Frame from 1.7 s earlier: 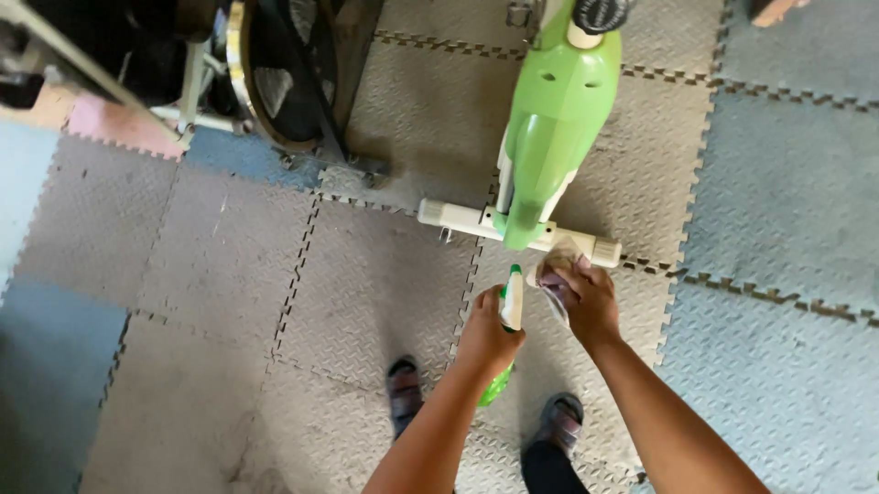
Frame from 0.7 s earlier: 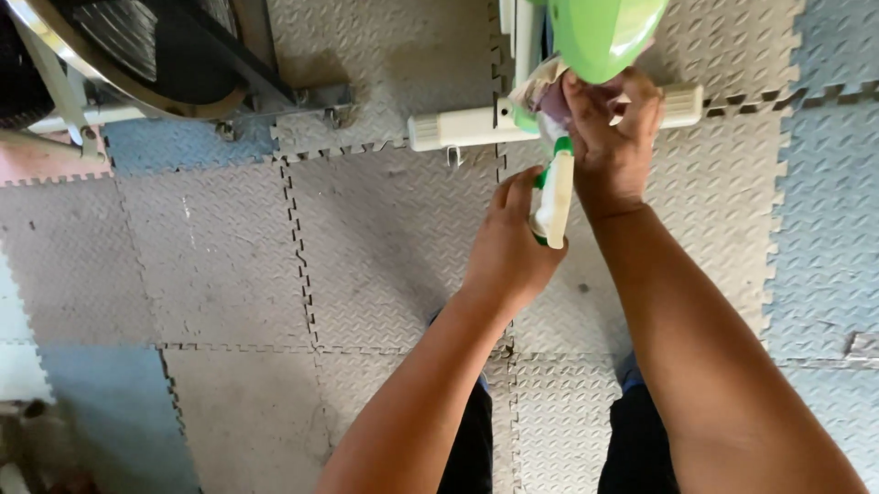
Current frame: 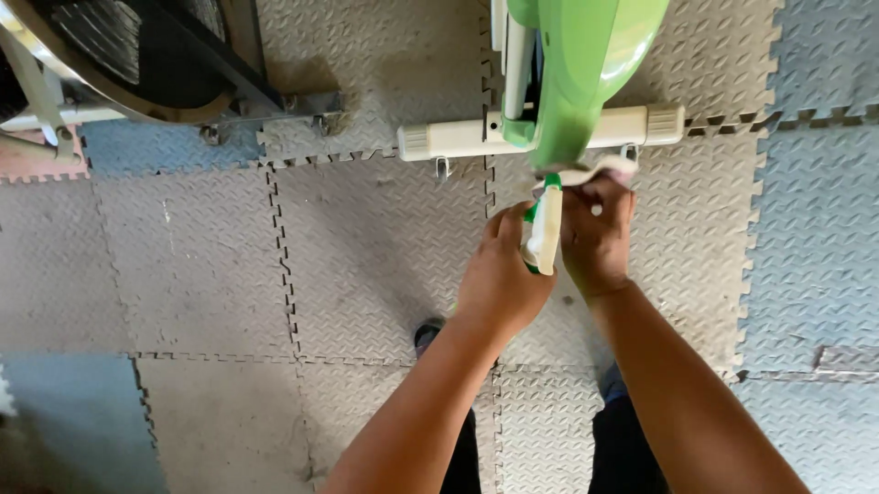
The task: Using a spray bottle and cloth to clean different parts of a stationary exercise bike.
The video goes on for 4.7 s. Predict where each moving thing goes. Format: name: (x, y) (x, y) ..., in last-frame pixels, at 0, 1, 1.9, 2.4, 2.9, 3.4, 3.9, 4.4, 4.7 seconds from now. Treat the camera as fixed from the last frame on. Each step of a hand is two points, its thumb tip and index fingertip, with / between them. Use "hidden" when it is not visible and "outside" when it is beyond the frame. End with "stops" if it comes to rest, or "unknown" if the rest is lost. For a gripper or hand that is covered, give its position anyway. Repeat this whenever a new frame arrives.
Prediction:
green spray bottle with white trigger head: (543, 240) (555, 242) (542, 214) (525, 226) (476, 219) (473, 227) (479, 237) (496, 237) (503, 237)
grey-white and pink cleaning cloth: (597, 173) (585, 234) (570, 34) (569, 157) (544, 97) (516, 31) (527, 94) (553, 186) (593, 178)
left hand: (544, 256)/(526, 201) (571, 255)/(541, 220) (557, 231)/(522, 160) (537, 243)/(506, 176) (493, 232)/(453, 163) (492, 239)/(451, 173) (494, 246)/(461, 185) (506, 246)/(482, 186) (511, 248)/(484, 184)
right hand: (559, 201)/(554, 188) (556, 258)/(555, 240) (609, 15)/(599, 8) (557, 198)/(550, 184) (558, 7)/(568, 19) (517, 115)/(527, 72) (512, 153)/(512, 118) (506, 223)/(511, 194) (610, 174)/(604, 169)

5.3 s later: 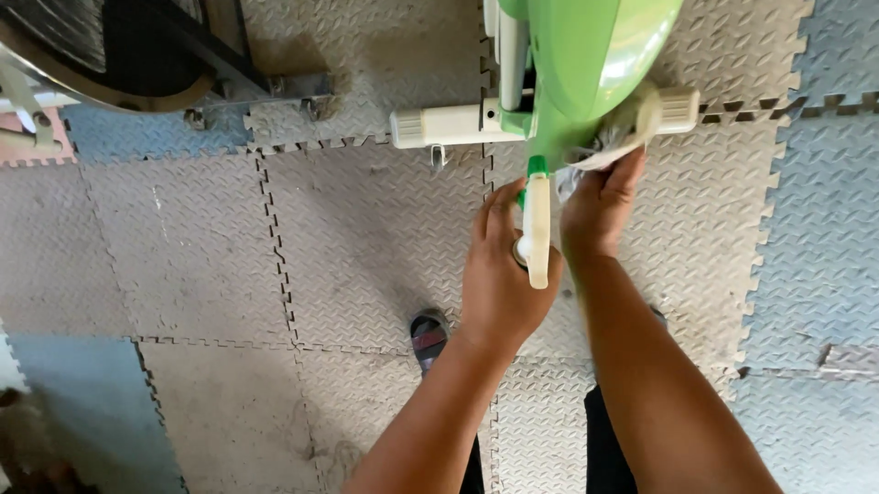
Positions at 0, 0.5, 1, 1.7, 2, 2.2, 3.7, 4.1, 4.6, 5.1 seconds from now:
green spray bottle with white trigger head: (534, 240) (549, 244) (546, 233) (542, 245) (542, 248) (544, 243) (527, 263) (548, 259) (611, 206) (630, 196)
grey-white and pink cleaning cloth: (618, 140) (575, 193) (642, 98) (569, 194) (609, 173) outside (598, 164) (575, 172) outside outside
left hand: (542, 244)/(515, 179) (552, 256)/(531, 191) (556, 245)/(526, 179) (551, 253)/(521, 191) (552, 260)/(524, 191) (553, 254)/(520, 186) (538, 274)/(506, 217) (557, 268)/(529, 209) (623, 223)/(591, 151) (637, 210)/(609, 142)
right hand: (590, 164)/(611, 144) (584, 165)/(577, 156) (624, 130)/(638, 77) (588, 163)/(579, 148) (640, 170)/(633, 142) outside (565, 207)/(563, 188) (565, 206)/(553, 194) (705, 14)/outside (600, 106)/(592, 85)

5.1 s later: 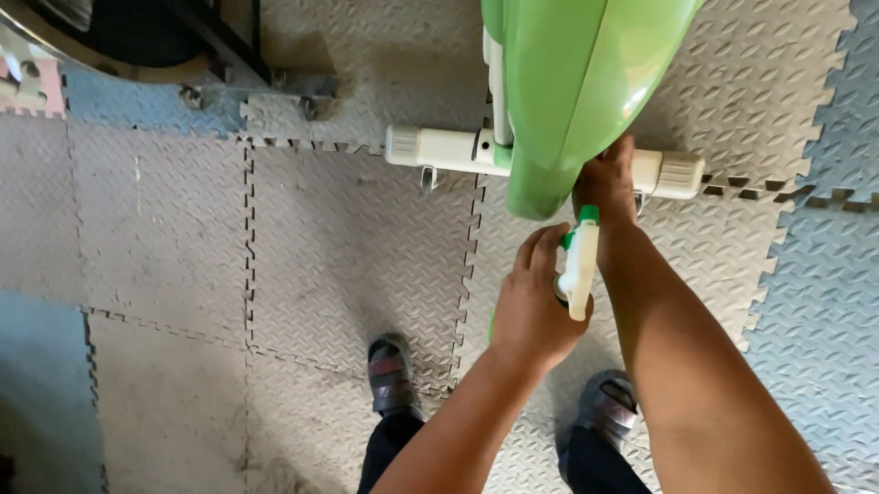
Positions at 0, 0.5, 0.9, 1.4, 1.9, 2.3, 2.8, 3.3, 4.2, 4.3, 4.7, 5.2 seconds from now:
green spray bottle with white trigger head: (577, 277) (569, 312) (549, 362) (557, 475) outside hidden hidden hidden hidden hidden hidden hidden
grey-white and pink cleaning cloth: (700, 52) (731, 51) (576, 198) (632, 314) outside hidden hidden hidden hidden hidden hidden hidden
left hand: (582, 291)/(562, 223) (580, 331)/(547, 257) (562, 381)/(528, 302) (556, 492)/(536, 409) outside unknown
right hand: (578, 162)/(571, 144) (713, 95)/(795, 13) (541, 223)/(537, 206) (667, 332)/(638, 310) outside unknown

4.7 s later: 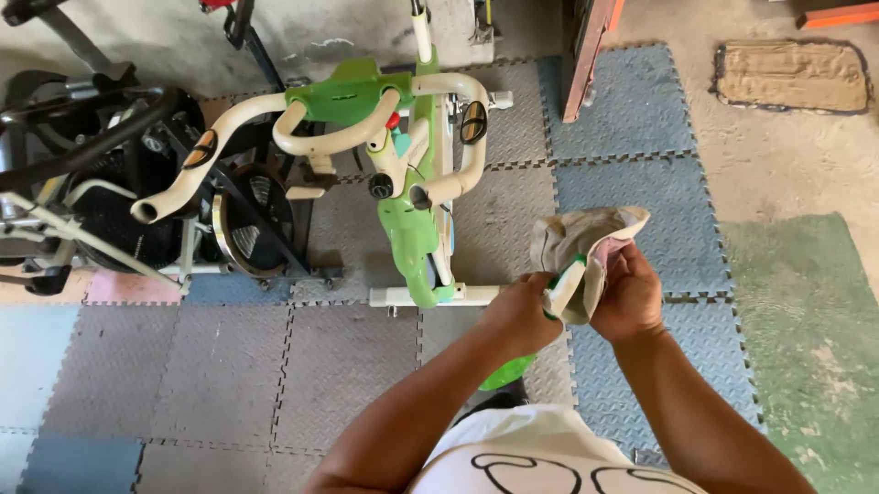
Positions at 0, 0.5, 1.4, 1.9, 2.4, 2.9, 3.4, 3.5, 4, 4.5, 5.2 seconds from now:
green spray bottle with white trigger head: (548, 310) (575, 201) (684, 58) (641, 11) outside outside (460, 16) (456, 21) (431, 30) (414, 80) (414, 89)
grey-white and pink cleaning cloth: (585, 247) (595, 142) (666, 13) outside outside outside (423, 10) (417, 16) (409, 29) (387, 70) (397, 75)
left hand: (557, 320)/(554, 280) (581, 207)/(576, 172) (695, 57)/(668, 43) (649, 8)/(622, 4) outside outside (464, 10)/(440, 18) (460, 14)/(437, 26) (434, 25)/(413, 35) (418, 76)/(401, 88) (415, 87)/(402, 96)
right hand: (628, 242)/(605, 236) (633, 134)/(614, 128) outside outside outside outside outside/(415, 1) outside/(417, 5) (402, 15)/(394, 24) (393, 66)/(384, 69) (409, 68)/(398, 73)

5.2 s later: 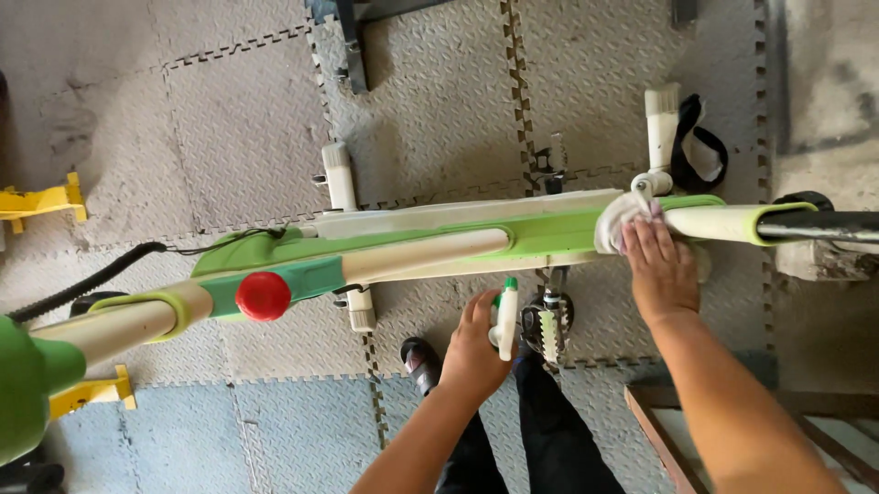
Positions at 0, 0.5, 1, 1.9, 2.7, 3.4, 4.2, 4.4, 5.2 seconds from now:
green spray bottle with white trigger head: (504, 331) (507, 306) (507, 297) (508, 298) (506, 286) (508, 284) (520, 255) (519, 250) (506, 238)
grey-white and pink cleaning cloth: (626, 220) (624, 216) (525, 228) (562, 219) (555, 224) (521, 221) (600, 189) (600, 172) (459, 185)
left hand: (510, 334)/(495, 291) (513, 315)/(493, 273) (517, 312)/(492, 267) (515, 310)/(489, 269) (519, 299)/(485, 257) (514, 288)/(490, 252) (531, 265)/(497, 230) (534, 261)/(495, 229) (517, 246)/(485, 214)
right hand: (640, 256)/(630, 225) (641, 261)/(636, 225) (542, 265)/(515, 240) (585, 242)/(549, 231) (579, 249)/(543, 243) (513, 249)/(502, 229) (620, 195)/(610, 186) (615, 185)/(609, 172) (467, 202)/(461, 199)

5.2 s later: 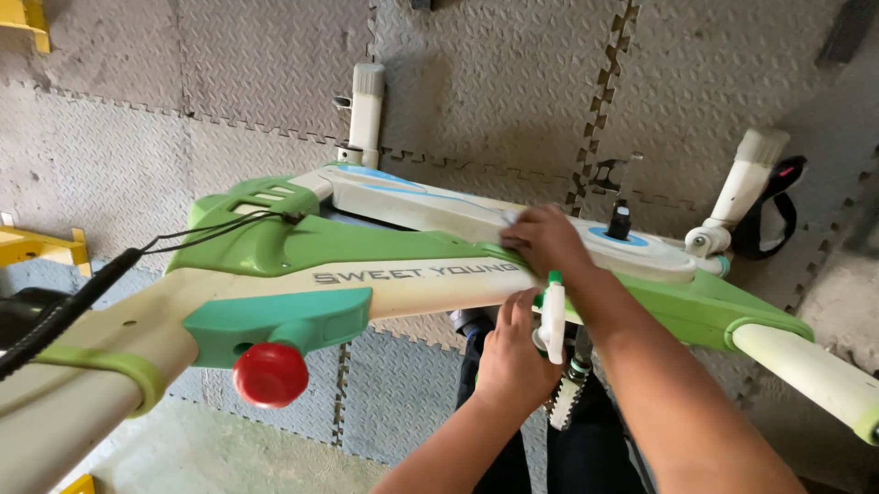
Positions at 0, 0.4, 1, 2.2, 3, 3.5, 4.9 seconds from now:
green spray bottle with white trigger head: (549, 332) (548, 333) (553, 344) (517, 388) (508, 435) (513, 442) (379, 427)
grey-white and pink cleaning cloth: (510, 220) (494, 220) (546, 239) (509, 263) (527, 277) (638, 306) (410, 350)
left hand: (559, 349)/(534, 287) (562, 347)/(532, 288) (572, 351)/(543, 300) (538, 396)/(518, 325) (520, 451)/(518, 379) (532, 462)/(521, 386) (395, 434)/(373, 379)
right hand: (512, 245)/(506, 237) (511, 249)/(494, 242) (546, 260)/(543, 244) (503, 295)/(500, 276) (521, 312)/(517, 299) (656, 328)/(655, 324) (416, 386)/(400, 364)

